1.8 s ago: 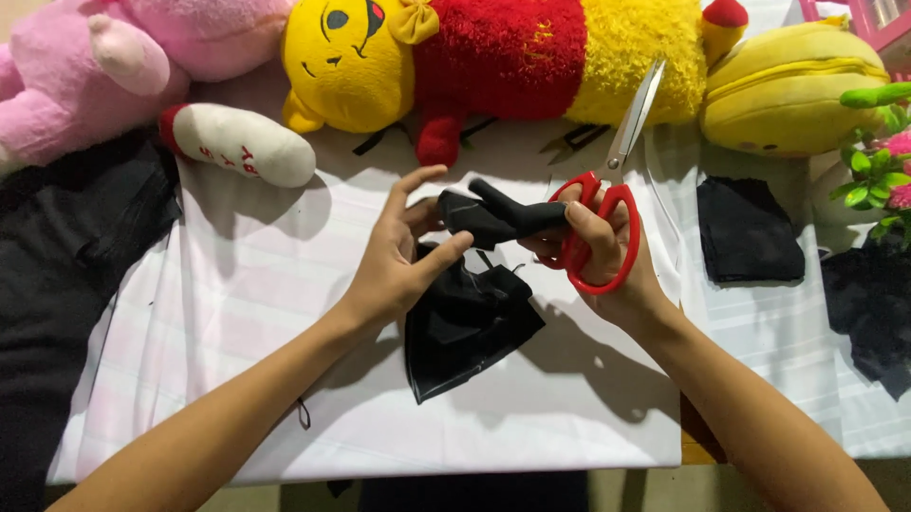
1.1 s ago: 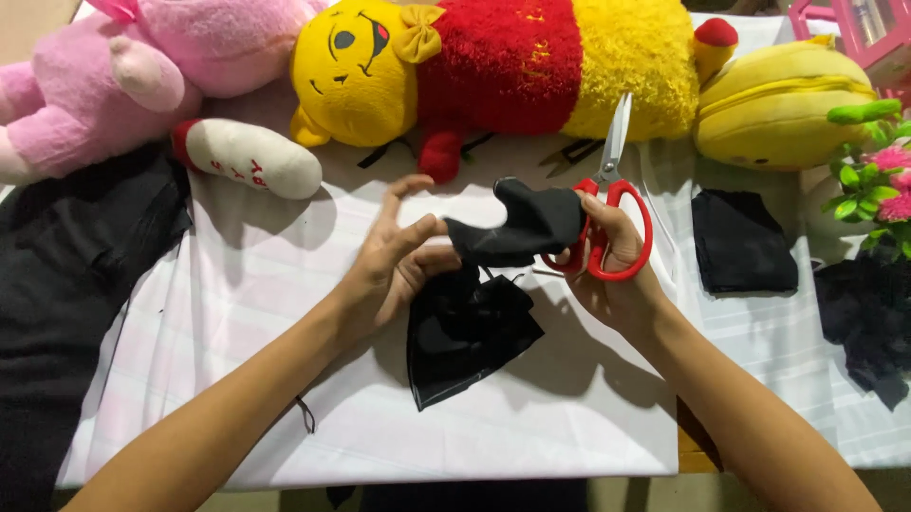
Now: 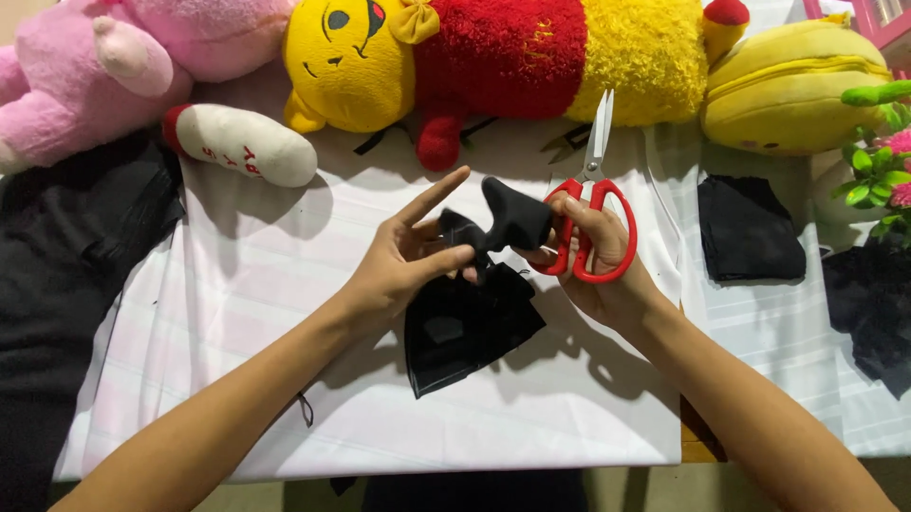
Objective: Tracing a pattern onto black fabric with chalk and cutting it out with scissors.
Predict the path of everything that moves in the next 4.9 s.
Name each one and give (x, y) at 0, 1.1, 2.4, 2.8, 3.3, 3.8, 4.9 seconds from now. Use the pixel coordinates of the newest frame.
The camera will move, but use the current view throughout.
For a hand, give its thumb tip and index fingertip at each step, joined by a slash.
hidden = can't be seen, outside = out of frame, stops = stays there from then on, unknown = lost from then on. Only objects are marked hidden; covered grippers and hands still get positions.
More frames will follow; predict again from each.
red-handled scissors: (589, 182) (606, 175) (557, 234) (542, 261) (544, 263) (545, 262) (533, 267)
small black fabric piece with chalk outline: (501, 225) (508, 226) (442, 198) (443, 205) (444, 203) (441, 196) (453, 208)
left hand: (471, 255)/(462, 168) (486, 276)/(493, 243) (441, 211)/(428, 169) (449, 220)/(438, 173) (443, 218)/(433, 172) (444, 215)/(433, 168) (459, 235)/(450, 181)
right hand: (566, 197)/(550, 207) (547, 212)/(561, 203) (541, 246)/(561, 283) (528, 284)/(564, 307) (530, 289)/(564, 305) (528, 287)/(561, 306) (523, 293)/(561, 313)

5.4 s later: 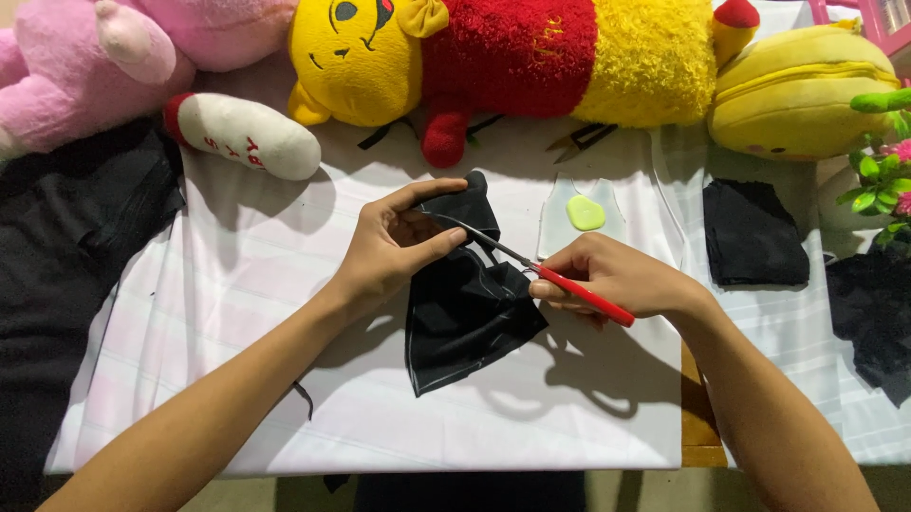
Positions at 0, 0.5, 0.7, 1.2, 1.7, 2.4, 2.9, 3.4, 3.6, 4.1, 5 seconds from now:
small black fabric piece with chalk outline: (461, 209) (464, 212) (464, 212) (467, 218) (467, 218) (473, 225) (479, 235) (481, 236) (484, 241) (484, 244) (488, 251)
left hand: (463, 237)/(460, 185) (468, 240)/(466, 186) (469, 242)/(467, 187) (470, 247)/(469, 188) (471, 248)/(470, 189) (474, 257)/(476, 193) (477, 266)/(483, 200) (478, 272)/(484, 204) (479, 275)/(488, 206) (478, 281)/(490, 212) (480, 288)/(496, 218)

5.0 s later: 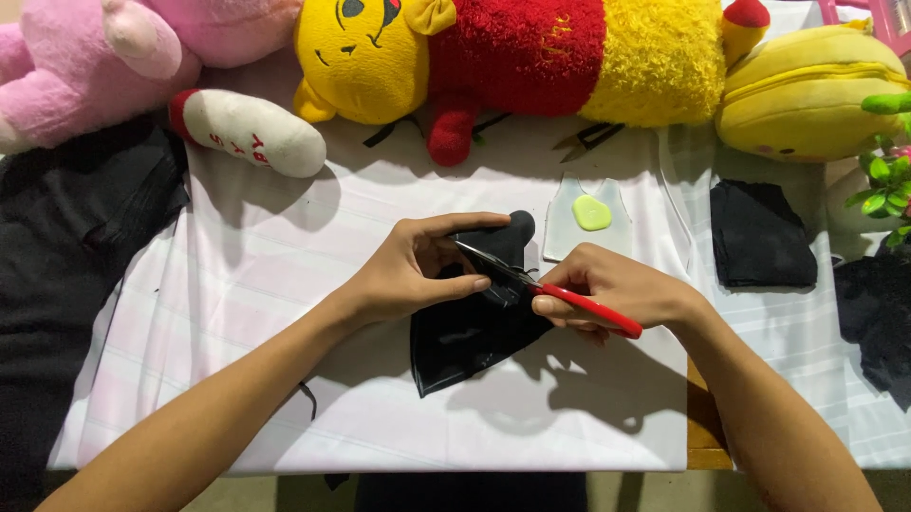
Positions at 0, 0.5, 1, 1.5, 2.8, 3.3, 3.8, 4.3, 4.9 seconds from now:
red-handled scissors: (544, 287) (543, 286) (542, 289) (541, 290) (582, 213) (573, 221) (574, 215) (579, 215) (569, 212)
small black fabric piece with chalk outline: (494, 250) (496, 251) (498, 253) (497, 252) (505, 233) (500, 242) (507, 239) (510, 244) (500, 241)
left hand: (485, 288)/(502, 218) (490, 289)/(506, 217) (490, 293)/(509, 219) (490, 293)/(510, 217) (472, 255)/(456, 157) (489, 272)/(482, 169) (490, 247)/(472, 144) (498, 264)/(500, 175) (477, 247)/(487, 231)
right hand: (531, 314)/(570, 334) (528, 311)/(573, 335) (530, 315)/(568, 335) (532, 316)/(571, 335) (542, 243)/(534, 248) (535, 264)/(529, 269) (537, 250)/(531, 259) (538, 252)/(526, 253) (531, 246)/(530, 257)

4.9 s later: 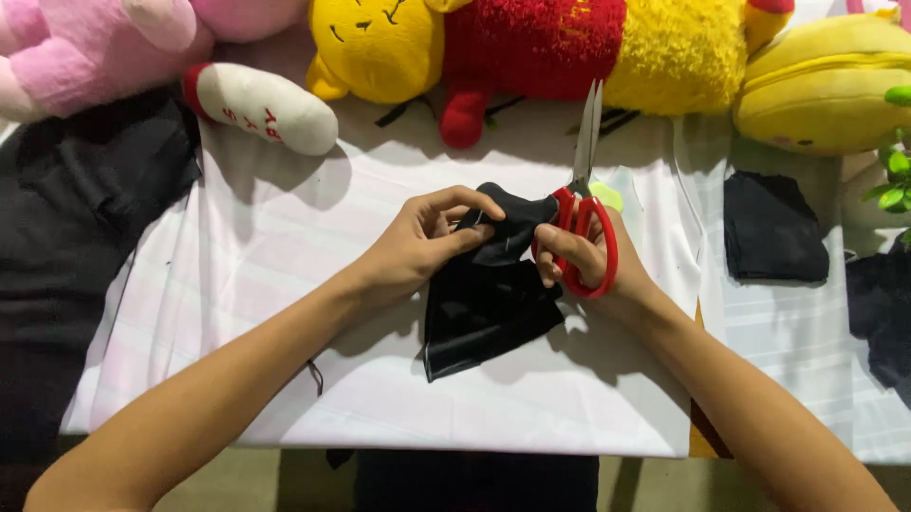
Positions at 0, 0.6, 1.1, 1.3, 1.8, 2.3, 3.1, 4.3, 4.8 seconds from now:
red-handled scissors: (581, 195) (569, 199) (589, 187) (600, 180) (584, 235) (583, 264) (580, 269) (580, 269) (595, 251)
small black fabric piece with chalk outline: (510, 222) (508, 221) (525, 211) (525, 211) (476, 170) (507, 211) (510, 216) (511, 216) (497, 184)
left hand: (486, 227)/(497, 211) (499, 240)/(514, 216) (515, 226)/(537, 210) (519, 239)/(533, 211) (489, 196)/(487, 152) (509, 249)/(518, 214) (501, 250)/(520, 207) (504, 254)/(521, 213) (478, 181)/(507, 168)
right hand: (540, 228)/(539, 239) (528, 226)/(536, 239) (544, 211)/(546, 221) (553, 199)/(557, 210) (573, 261)/(591, 282) (570, 296)/(629, 304) (573, 304)/(616, 317) (572, 298)/(630, 309) (578, 273)/(602, 304)

